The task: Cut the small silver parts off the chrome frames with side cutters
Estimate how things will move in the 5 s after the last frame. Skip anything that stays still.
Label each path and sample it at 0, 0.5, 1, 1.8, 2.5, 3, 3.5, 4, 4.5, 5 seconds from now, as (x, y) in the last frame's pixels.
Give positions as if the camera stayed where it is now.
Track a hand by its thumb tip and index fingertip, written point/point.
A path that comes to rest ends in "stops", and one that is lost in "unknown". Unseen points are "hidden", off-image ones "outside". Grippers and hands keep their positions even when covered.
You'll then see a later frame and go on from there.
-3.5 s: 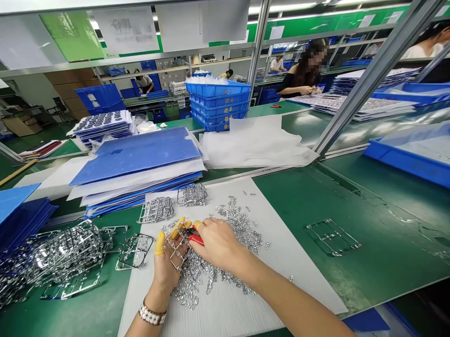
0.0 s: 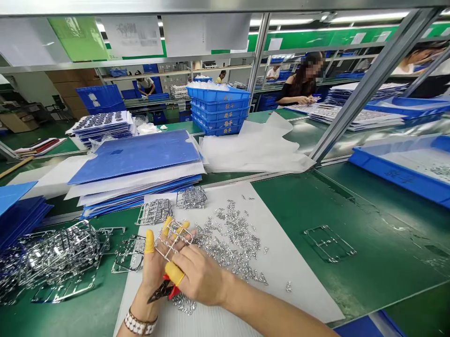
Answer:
red-handled side cutters: (167, 288) (182, 250) (182, 251) (190, 239) (198, 245) (195, 247) (196, 245) (194, 247) (192, 247) (187, 260)
chrome parts frame: (174, 242) (172, 248) (174, 245) (176, 249) (178, 250) (179, 251) (178, 251) stops
left hand: (152, 228)/(172, 217) (153, 231)/(174, 219) (157, 231)/(176, 220) (157, 230)/(181, 221) (154, 228)/(181, 221) (153, 231)/(179, 223) (152, 231)/(179, 223) (151, 231)/(178, 222) (148, 231)/(177, 221) (148, 231)/(174, 221)
right hand: (175, 271)/(172, 274) (180, 252)/(186, 244) (180, 254)/(187, 244) (190, 240)/(197, 235) (197, 245)/(202, 239) (195, 248)/(200, 242) (196, 248)/(201, 241) (194, 248)/(199, 241) (193, 248)/(198, 241) (184, 259)/(191, 249)

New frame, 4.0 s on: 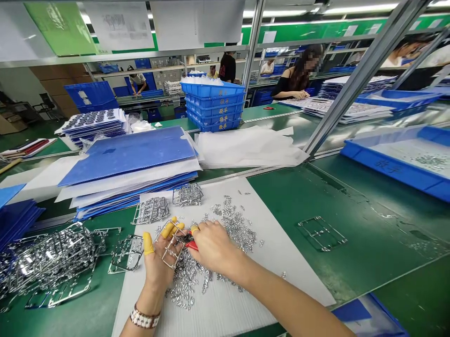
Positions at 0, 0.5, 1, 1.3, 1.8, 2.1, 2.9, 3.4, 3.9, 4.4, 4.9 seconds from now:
red-handled side cutters: (191, 243) (189, 244) (184, 257) (183, 257) (203, 242) (212, 241) (212, 242) (185, 247) (179, 248) (179, 248) (189, 239)
chrome parts frame: (174, 248) (172, 248) (172, 247) (172, 246) (163, 248) hidden hidden hidden hidden hidden hidden
chrome parts frame: (129, 253) (129, 253) (129, 253) (129, 253) (129, 253) (129, 253) (137, 245) (169, 249) (167, 244) (167, 245) (168, 251)
left hand: (147, 230)/(174, 220) (144, 230)/(173, 219) (143, 230)/(170, 219) (143, 231)/(170, 219) (165, 245)/(170, 221) (79, 234)/(56, 223) (146, 248)/(141, 222) (148, 229)/(170, 216) (144, 238)/(170, 221) (148, 238)/(170, 222) (146, 233)/(171, 221)
right hand: (190, 245)/(196, 238) (190, 245)/(194, 238) (181, 256)/(188, 246) (181, 258)/(188, 247) (202, 242)/(199, 232) (211, 240)/(211, 232) (210, 243)/(209, 234) (185, 249)/(183, 235) (178, 249)/(182, 241) (178, 250)/(182, 241) (188, 239)/(194, 235)

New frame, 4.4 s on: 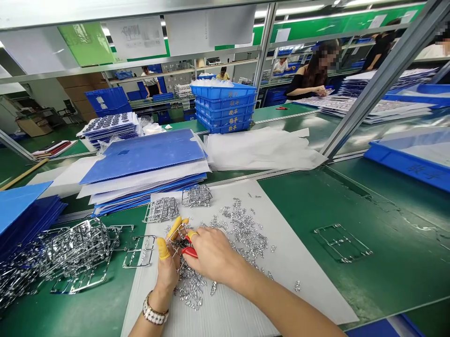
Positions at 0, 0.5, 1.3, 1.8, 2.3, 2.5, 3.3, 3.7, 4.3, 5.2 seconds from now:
red-handled side cutters: (188, 248) (198, 239) (196, 239) (199, 239) (199, 249) (198, 249) (204, 221) (198, 226) (186, 262) (184, 251)
chrome parts frame: (176, 243) (178, 250) (178, 248) (178, 250) (177, 248) (177, 247) (191, 237) (186, 237) (174, 244) (175, 246)
left hand: (159, 236)/(179, 222) (157, 231)/(180, 221) (158, 235)/(180, 228) (157, 231)/(181, 224) (154, 231)/(180, 221) (155, 233)/(181, 223) (209, 265)/(194, 228) (205, 261)/(183, 225) (152, 229)/(176, 218) (156, 231)/(177, 221)
right hand: (188, 250)/(191, 241) (197, 240)/(203, 236) (197, 239)/(203, 236) (198, 241)/(204, 234) (199, 250)/(205, 243) (197, 251)/(204, 244) (192, 229)/(195, 223) (191, 230)/(190, 221) (181, 266)/(179, 249) (181, 252)/(188, 244)

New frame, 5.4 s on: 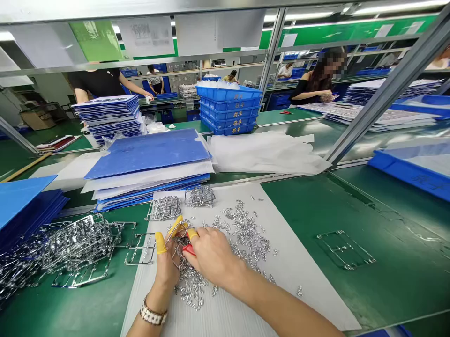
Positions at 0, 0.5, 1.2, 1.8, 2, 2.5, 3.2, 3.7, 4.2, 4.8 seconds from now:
red-handled side cutters: (188, 248) (193, 259) (191, 259) (196, 247) (198, 247) (223, 240) (215, 246) (220, 247) (216, 249) (207, 232)
chrome parts frame: (141, 249) (141, 249) (141, 249) (141, 249) (141, 249) (141, 249) (145, 244) (136, 246) (126, 237) (186, 243)
left hand: (158, 228)/(179, 220) (155, 228)/(181, 219) (153, 229)/(179, 220) (155, 228)/(181, 221) (154, 228)/(180, 220) (105, 224)/(87, 205) (158, 248)/(148, 229) (144, 251)/(139, 246) (114, 240)/(111, 232) (173, 245)/(175, 242)
right hand: (186, 248)/(193, 239) (190, 261)/(197, 249) (191, 260)/(196, 251) (196, 247)/(202, 241) (199, 246)/(203, 240) (221, 241)/(215, 229) (212, 249)/(208, 232) (216, 250)/(214, 234) (213, 252)/(207, 235) (198, 232)/(197, 226)

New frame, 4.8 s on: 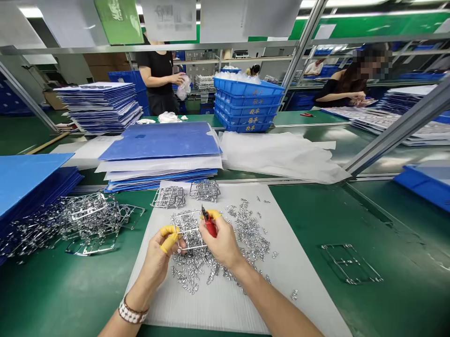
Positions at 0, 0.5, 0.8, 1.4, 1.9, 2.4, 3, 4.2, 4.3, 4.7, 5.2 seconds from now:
red-handled side cutters: (210, 225) (198, 222) (194, 228) (201, 216) (190, 235) (183, 240) (185, 239) (191, 236) (192, 232) (191, 231) (199, 238)
chrome parts frame: (188, 231) (179, 232) (181, 246) (188, 236) (173, 232) stops
left hand: (176, 231)/(178, 229) (171, 217)/(184, 209) (163, 211)/(178, 203) (176, 225)/(192, 213) (160, 214)/(177, 205) (161, 216)/(180, 209) (161, 217)/(180, 209) (161, 216)/(183, 211) (161, 216)/(184, 211) (162, 216)/(185, 212) (158, 214)/(182, 210)
right hand: (200, 223)/(200, 217) (195, 226)/(195, 221) (195, 230)/(193, 220) (198, 219)/(197, 215) (192, 236)/(190, 226) (183, 240)/(186, 234) (185, 241)/(188, 234) (190, 237)/(195, 229) (193, 233)/(197, 226) (193, 232)/(198, 226) (198, 237)/(202, 229)

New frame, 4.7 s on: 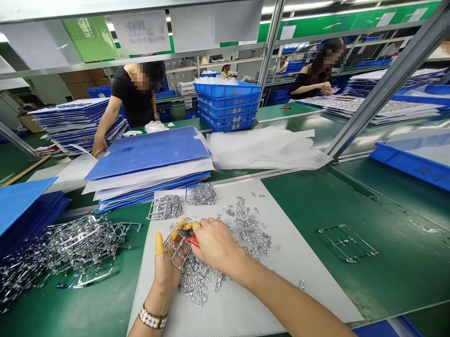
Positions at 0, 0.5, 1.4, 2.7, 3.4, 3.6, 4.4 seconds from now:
red-handled side cutters: (192, 240) (201, 246) (195, 247) (187, 260) (203, 224) (177, 264) (184, 246)
chrome parts frame: (178, 247) (175, 246) (176, 247) (174, 244) (186, 223) (176, 233) (176, 245)
left hand: (160, 230)/(183, 221) (155, 228)/(180, 219) (153, 229)/(179, 221) (150, 231)/(175, 221) (182, 244)/(168, 221) (159, 231)/(170, 218) (159, 229)/(178, 220)
right hand: (194, 241)/(198, 233) (200, 245)/(203, 236) (199, 248)/(201, 240) (190, 261)/(192, 251) (195, 228)/(193, 221) (183, 252)/(176, 250) (181, 248)/(187, 242)

